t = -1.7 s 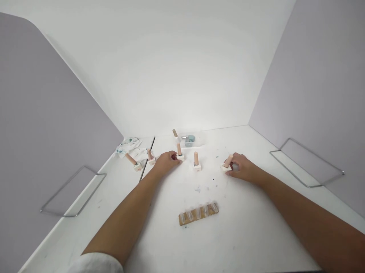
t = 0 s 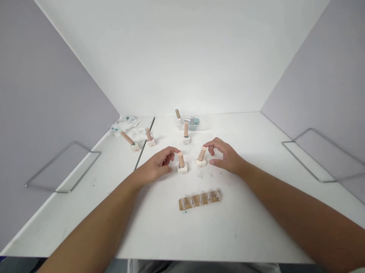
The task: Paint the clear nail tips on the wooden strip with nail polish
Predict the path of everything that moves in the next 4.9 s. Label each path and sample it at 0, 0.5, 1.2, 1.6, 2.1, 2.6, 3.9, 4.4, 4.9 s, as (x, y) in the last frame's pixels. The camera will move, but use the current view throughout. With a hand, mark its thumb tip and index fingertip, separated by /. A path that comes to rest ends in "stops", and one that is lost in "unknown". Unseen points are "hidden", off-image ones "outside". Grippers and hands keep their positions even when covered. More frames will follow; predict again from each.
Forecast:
peach brush cap with blue-grey polish: (181, 160) (181, 160) hidden hidden hidden hidden (201, 135) (196, 186) (192, 191)
peach brush cap with brown polish: (202, 153) (202, 153) (202, 151) (202, 150) (202, 152) (200, 153) (172, 154) (167, 186) (172, 190)
left hand: (170, 169)/(179, 157) (193, 150)/(193, 140) (202, 151)/(201, 156) (205, 149)/(204, 153) (198, 151)/(201, 152) (191, 155)/(199, 151) (159, 155)/(165, 148) (164, 176)/(164, 179) (169, 182)/(168, 185)
right hand: (208, 160)/(203, 148) (229, 134)/(209, 127) (195, 130)/(190, 132) (189, 142)/(188, 145) (189, 148)/(182, 153) (186, 153)/(184, 156) (201, 136)/(195, 135) (200, 183)/(195, 185) (196, 189)/(190, 189)

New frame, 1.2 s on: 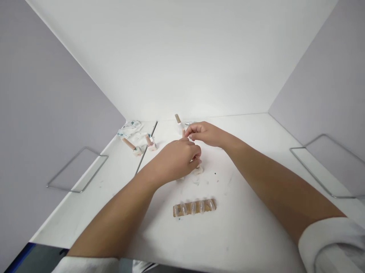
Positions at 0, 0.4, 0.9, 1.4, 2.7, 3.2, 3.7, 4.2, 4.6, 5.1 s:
peach brush cap with blue-grey polish: hidden hidden hidden hidden (192, 145) (186, 196) (183, 200) (184, 197) (183, 191) (184, 191)
peach brush cap with brown polish: (196, 160) (195, 160) (195, 161) (193, 162) (161, 165) (161, 193) (165, 197) (163, 196) (164, 190) (163, 189)
left hand: (196, 159)/(195, 164) (197, 158)/(197, 161) (190, 160)/(194, 161) (184, 163)/(192, 160) (150, 165)/(153, 161) (158, 184)/(159, 186) (162, 190)/(162, 192) (161, 187)/(160, 189) (161, 182)/(160, 184) (160, 182)/(160, 184)
right hand: (190, 137)/(186, 139) (184, 149)/(183, 153) (183, 155)/(177, 160) (181, 160)/(179, 164) (193, 146)/(187, 144) (191, 193)/(186, 194) (186, 199)/(181, 197) (188, 196)/(183, 195) (188, 189)/(183, 189) (188, 190)/(184, 190)

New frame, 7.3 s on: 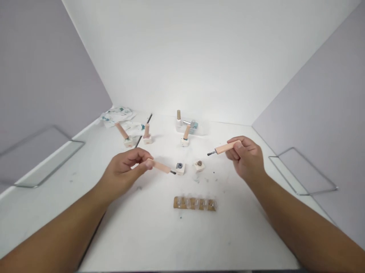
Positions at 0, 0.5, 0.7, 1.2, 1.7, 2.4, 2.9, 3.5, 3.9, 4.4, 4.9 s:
square white bottle of brown polish: (199, 166) (199, 166) (199, 166) (199, 166) (199, 166) (199, 166) (199, 166) (199, 166) (200, 168) (185, 180) (161, 175)
peach brush cap with blue-grey polish: (226, 147) (209, 148) (206, 146) (192, 148) (188, 153) (189, 149) (200, 138) (214, 127) (217, 126) (202, 141) (186, 154)
peach brush cap with brown polish: (160, 166) (184, 147) (189, 150) (194, 157) (175, 151) (176, 156) (196, 156) (203, 159) (204, 161) (187, 174) (160, 168)
left hand: (151, 161)/(150, 163) (181, 139)/(172, 146) (187, 147)/(182, 150) (187, 157)/(189, 155) (166, 151)/(169, 146) (170, 156)/(170, 154) (189, 157)/(189, 156) (201, 155)/(198, 159) (205, 158)/(202, 162) (187, 171)/(185, 175) (161, 165)/(158, 168)
right hand: (234, 142)/(229, 145) (211, 142)/(214, 148) (207, 140)/(211, 146) (189, 143)/(194, 148) (187, 148)/(192, 153) (189, 143)/(193, 149) (198, 133)/(206, 139) (214, 119)/(220, 127) (218, 118)/(225, 126) (201, 138)/(208, 144) (186, 150)/(189, 155)

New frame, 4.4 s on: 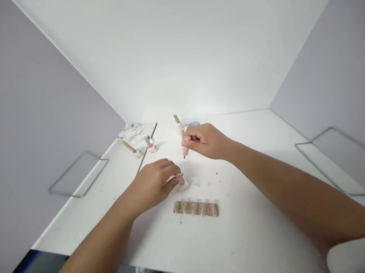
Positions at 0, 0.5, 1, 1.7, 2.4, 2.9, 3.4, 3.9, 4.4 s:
square white bottle of brown polish: (183, 184) (162, 181) (164, 182) (164, 182) (166, 178) stops
peach brush cap with blue-grey polish: (186, 146) (176, 160) (173, 166) (171, 168) (173, 162) (187, 164) (198, 196) (196, 194) (197, 188)
peach brush cap with brown polish: (180, 179) (156, 176) (155, 174) (155, 174) (152, 172) (148, 170) (170, 195) (173, 195) (170, 190)
left hand: (179, 176)/(179, 180) (155, 173)/(155, 176) (156, 175)/(153, 177) (156, 175)/(153, 177) (152, 165)/(148, 174) (140, 163)/(144, 167) (167, 188)/(169, 191) (170, 190)/(173, 192) (165, 187)/(168, 186)
right hand: (183, 143)/(193, 148) (174, 157)/(180, 161) (170, 163)/(177, 166) (168, 168)/(176, 168) (171, 157)/(180, 161) (188, 155)/(190, 161) (200, 187)/(199, 191) (197, 188)/(195, 191) (197, 181)/(197, 186)

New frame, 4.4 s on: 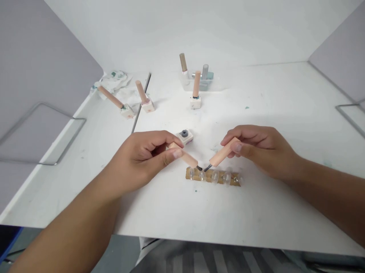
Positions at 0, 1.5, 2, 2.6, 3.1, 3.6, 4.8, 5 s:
peach brush cap with blue-grey polish: (224, 152) (230, 160) (231, 165) (227, 155) (223, 156) (227, 155) (225, 166) (223, 162)
peach brush cap with brown polish: (185, 155) (182, 163) (183, 167) (185, 162) (182, 163) (184, 167) (186, 159) (186, 160)
left hand: (178, 151)/(180, 151) (177, 162)/(182, 159) (175, 166)/(183, 165) (178, 162)/(183, 159) (177, 161)/(180, 159) (180, 167)/(183, 165) (180, 160)/(184, 156) (181, 162)/(187, 157)
right hand: (227, 143)/(222, 150) (238, 157)/(233, 161) (239, 161)/(234, 165) (235, 151)/(230, 154) (231, 151)/(227, 155) (235, 151)/(232, 155) (236, 162)/(231, 165) (232, 158)/(227, 161)

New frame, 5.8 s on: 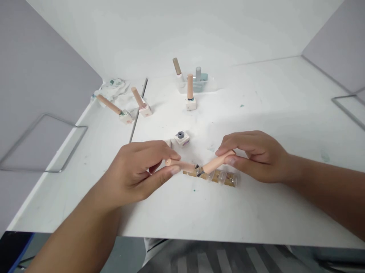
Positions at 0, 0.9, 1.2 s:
peach brush cap with blue-grey polish: (217, 162) (218, 158) (220, 153)
peach brush cap with brown polish: (181, 165) (180, 171) (180, 175)
left hand: (175, 167)/(179, 163) (177, 172)/(183, 169) (176, 176)/(185, 173)
right hand: (226, 157)/(221, 158) (226, 153)/(221, 157) (227, 148)/(223, 151)

